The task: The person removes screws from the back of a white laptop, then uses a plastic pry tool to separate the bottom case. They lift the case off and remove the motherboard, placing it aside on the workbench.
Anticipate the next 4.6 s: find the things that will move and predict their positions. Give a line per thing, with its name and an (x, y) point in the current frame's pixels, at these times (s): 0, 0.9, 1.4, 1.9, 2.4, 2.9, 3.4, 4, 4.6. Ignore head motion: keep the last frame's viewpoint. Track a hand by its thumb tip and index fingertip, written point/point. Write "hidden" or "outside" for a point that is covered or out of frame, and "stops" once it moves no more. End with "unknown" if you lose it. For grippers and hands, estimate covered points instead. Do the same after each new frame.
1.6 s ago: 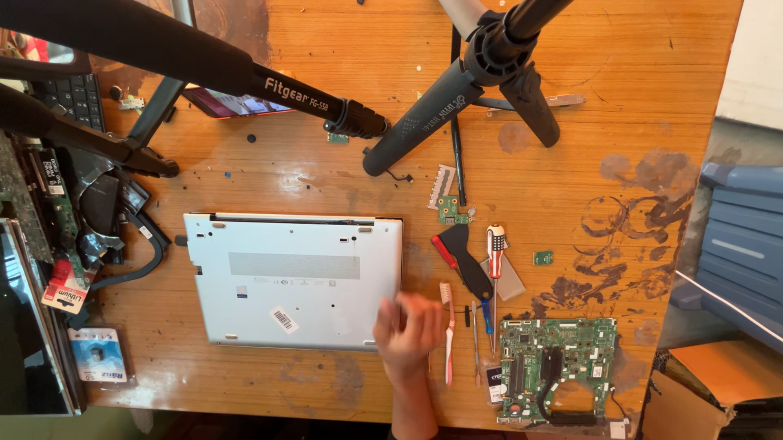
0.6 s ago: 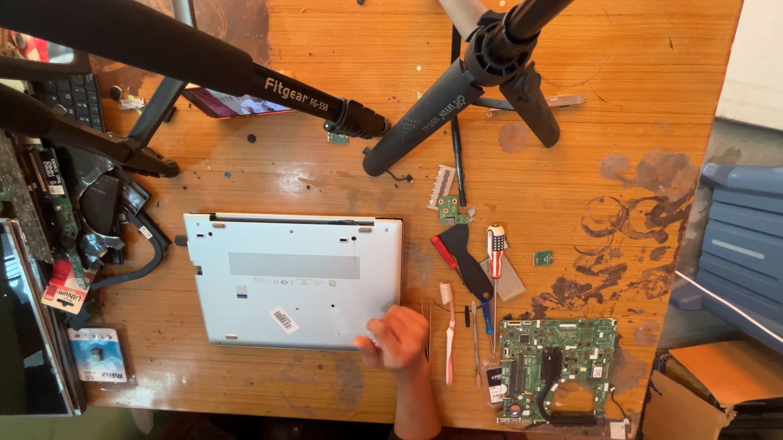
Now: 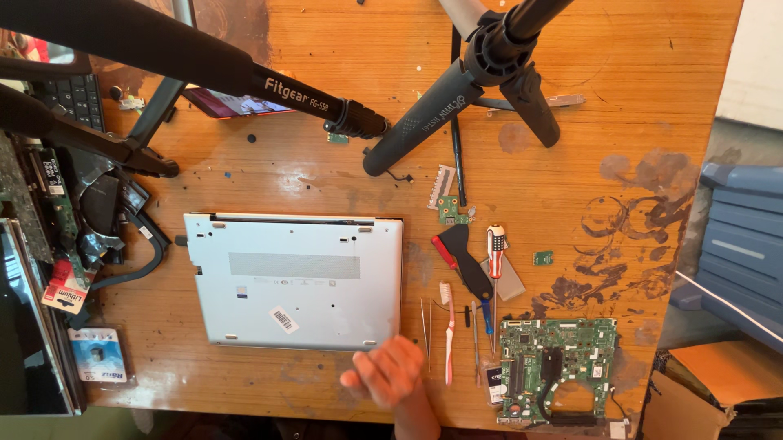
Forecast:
small blue screwdriver: (488, 321) (488, 321) (488, 321) (488, 321) (489, 322) (465, 337) (391, 247) (398, 246) hidden
left hand: (371, 323)/(365, 340) (257, 390)/(254, 382) (229, 285)/(200, 258) (233, 291)/(202, 262) (292, 306)/(283, 262) (366, 266)/(359, 221) (368, 230)/(378, 218) (382, 229)/(385, 222) (385, 228)/(388, 220)
right hand: (348, 375)/(361, 355) (340, 341)/(359, 319) (354, 318)/(390, 283) (358, 308)/(390, 273) (486, 321)/(496, 317) (454, 328)/(468, 320) (384, 251)/(400, 248) (396, 245)/(407, 239) (381, 289)/(407, 270)

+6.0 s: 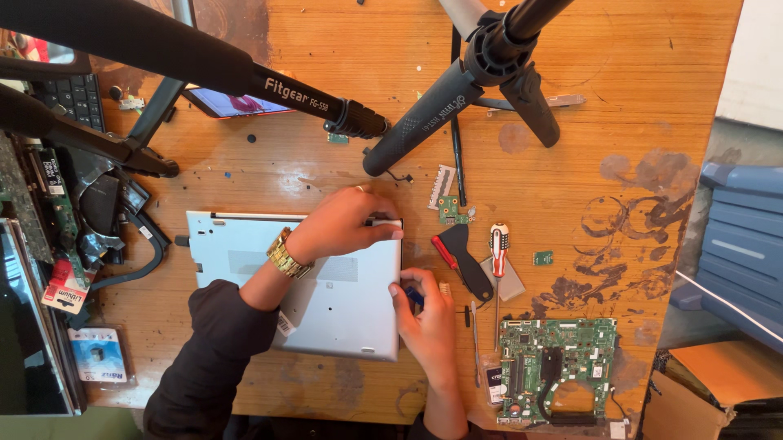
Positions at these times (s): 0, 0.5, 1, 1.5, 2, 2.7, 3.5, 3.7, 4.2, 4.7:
white laptop bottom cover: (296, 286) (296, 291) (298, 287) (298, 289) (298, 290) (297, 283) (296, 282) (296, 283) (277, 316) (249, 337)
small blue screwdriver: (415, 297) (417, 308) (419, 305) (415, 303) (415, 302) (412, 292) (402, 287) (418, 268) (413, 256) hidden
left hand: (397, 236)/(389, 227) (390, 215)/(390, 223) (384, 220)/(392, 216) (385, 222)/(393, 219) (388, 242)/(389, 230) (386, 245)/(391, 217) (387, 233)/(383, 219) (387, 232)/(378, 223) (323, 257)/(322, 258) (270, 269)/(274, 277)
right hand: (392, 285)/(401, 277) (390, 300)/(398, 286) (398, 301)/(405, 288) (393, 312)/(405, 294) (392, 311)/(404, 294) (388, 294)/(405, 282) (397, 284)/(397, 266) (409, 262)/(413, 252) (404, 249)/(407, 240) (394, 238)/(398, 226)

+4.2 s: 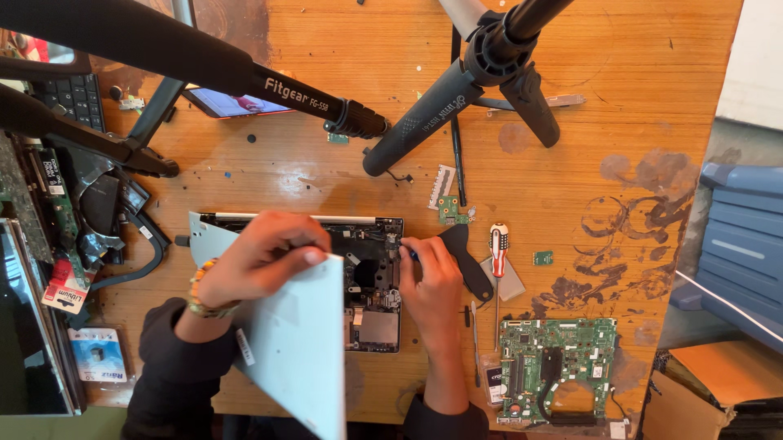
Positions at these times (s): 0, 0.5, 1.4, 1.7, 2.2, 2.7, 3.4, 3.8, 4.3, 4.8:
white laptop bottom cover: (276, 315) (248, 336) (290, 294) (292, 290) (295, 284) stops
small blue screwdriver: (412, 255) hidden hidden hidden (410, 259) (428, 264) hidden hidden (385, 251) (383, 251)
left hand: (322, 256)/(322, 258) (269, 268)/(273, 277) (373, 233)/(367, 233) (380, 232)/(375, 230) (385, 235)/(379, 217) (389, 235)/(385, 223) (385, 237)/(387, 228) (384, 237)/(375, 232) (385, 238)/(383, 233) (384, 240)/(386, 230)
right hand: (403, 249)/(406, 240) (393, 238)/(397, 226) (392, 258)/(393, 235) (397, 269)/(394, 250) (401, 260)/(403, 246) (413, 258)/(412, 241) (378, 242)/(396, 223) (376, 244)/(375, 219) (384, 247)/(385, 227) (377, 249)/(387, 237)

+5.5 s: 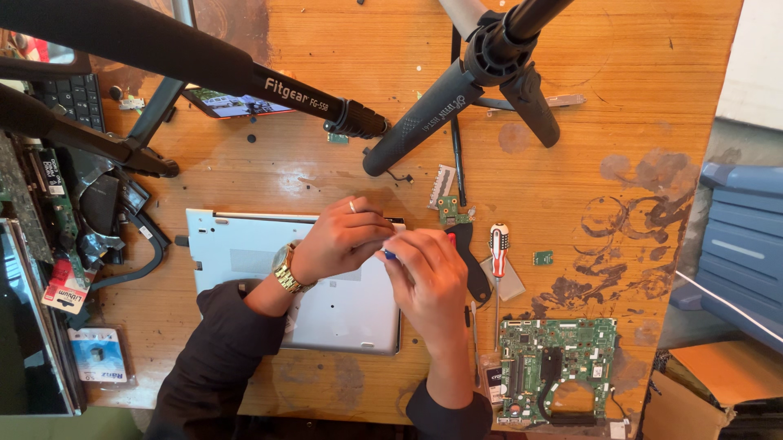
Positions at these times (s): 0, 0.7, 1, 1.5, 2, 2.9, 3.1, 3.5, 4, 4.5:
small blue screwdriver: (387, 253) (380, 250) (381, 254) hidden hidden (151, 236) (146, 232) (162, 300) (180, 382) (486, 318)
left hand: (387, 244)/(389, 234) (384, 242)/(382, 236) (387, 242)/(379, 236) (339, 270)/(332, 255) (179, 231)/(167, 225) (182, 225)/(181, 221) (180, 224)/(178, 220) (185, 243)/(183, 240) (203, 368)/(203, 349) (207, 297)/(176, 260)
right hand: (380, 251)/(388, 239) (381, 249)/(378, 233) (371, 254)/(374, 235) (330, 277)/(322, 268) (131, 250)/(113, 238) (143, 246)/(136, 244) (144, 245)/(127, 237) (136, 268)/(120, 256) (177, 388)/(146, 396) (431, 329)/(449, 309)

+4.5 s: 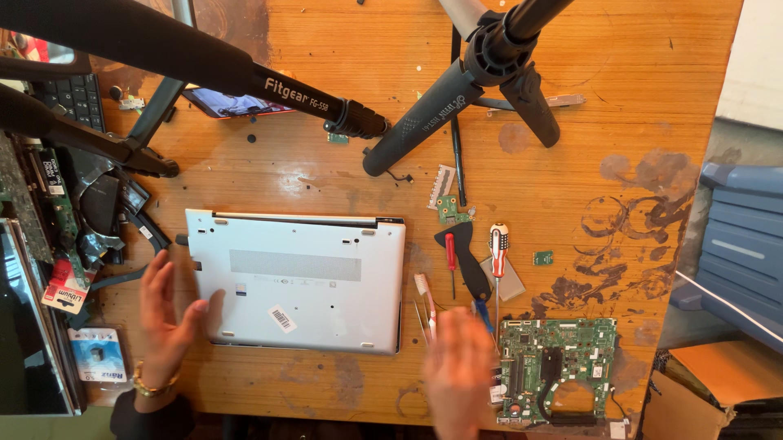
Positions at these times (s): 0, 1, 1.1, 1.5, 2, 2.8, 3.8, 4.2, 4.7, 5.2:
left hand: (204, 299)/(173, 262) (344, 242)/(339, 218) (345, 243)/(338, 217) (341, 243)/(332, 220) (324, 234)/(316, 221) (292, 227)/(282, 219) (232, 225)/(230, 215) (228, 221)/(217, 217) (226, 223)/(215, 217) (249, 230)/(237, 221)
right hand: (429, 330)/(447, 311) (351, 214)/(374, 214) (351, 216)/(374, 216) (349, 217)/(374, 216) (332, 226)/(349, 222) (312, 235)/(327, 219) (249, 232)/(267, 217) (234, 232)/(255, 214) (233, 233)/(244, 212) (268, 232)/(277, 217)

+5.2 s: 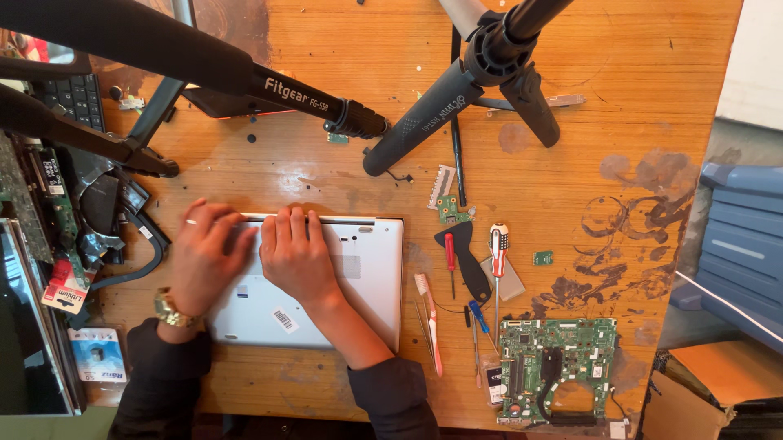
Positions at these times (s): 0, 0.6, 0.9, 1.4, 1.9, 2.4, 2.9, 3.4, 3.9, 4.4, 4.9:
left hand: (250, 230)/(238, 221) (267, 223)/(254, 219) (302, 230)/(289, 220) (323, 235)/(316, 219) (353, 245)/(339, 221) (357, 250)/(340, 220) (355, 247)/(339, 220) stops
right hand: (269, 232)/(278, 217) (304, 228)/(323, 218) (314, 226)/(331, 218) (340, 219)/(357, 220) (388, 281)/(405, 254) (417, 328)/(426, 272) (425, 372)/(417, 310) (466, 330)/(474, 325) (468, 285)/(482, 276) (476, 273)/(488, 273) (478, 288)/(492, 267)

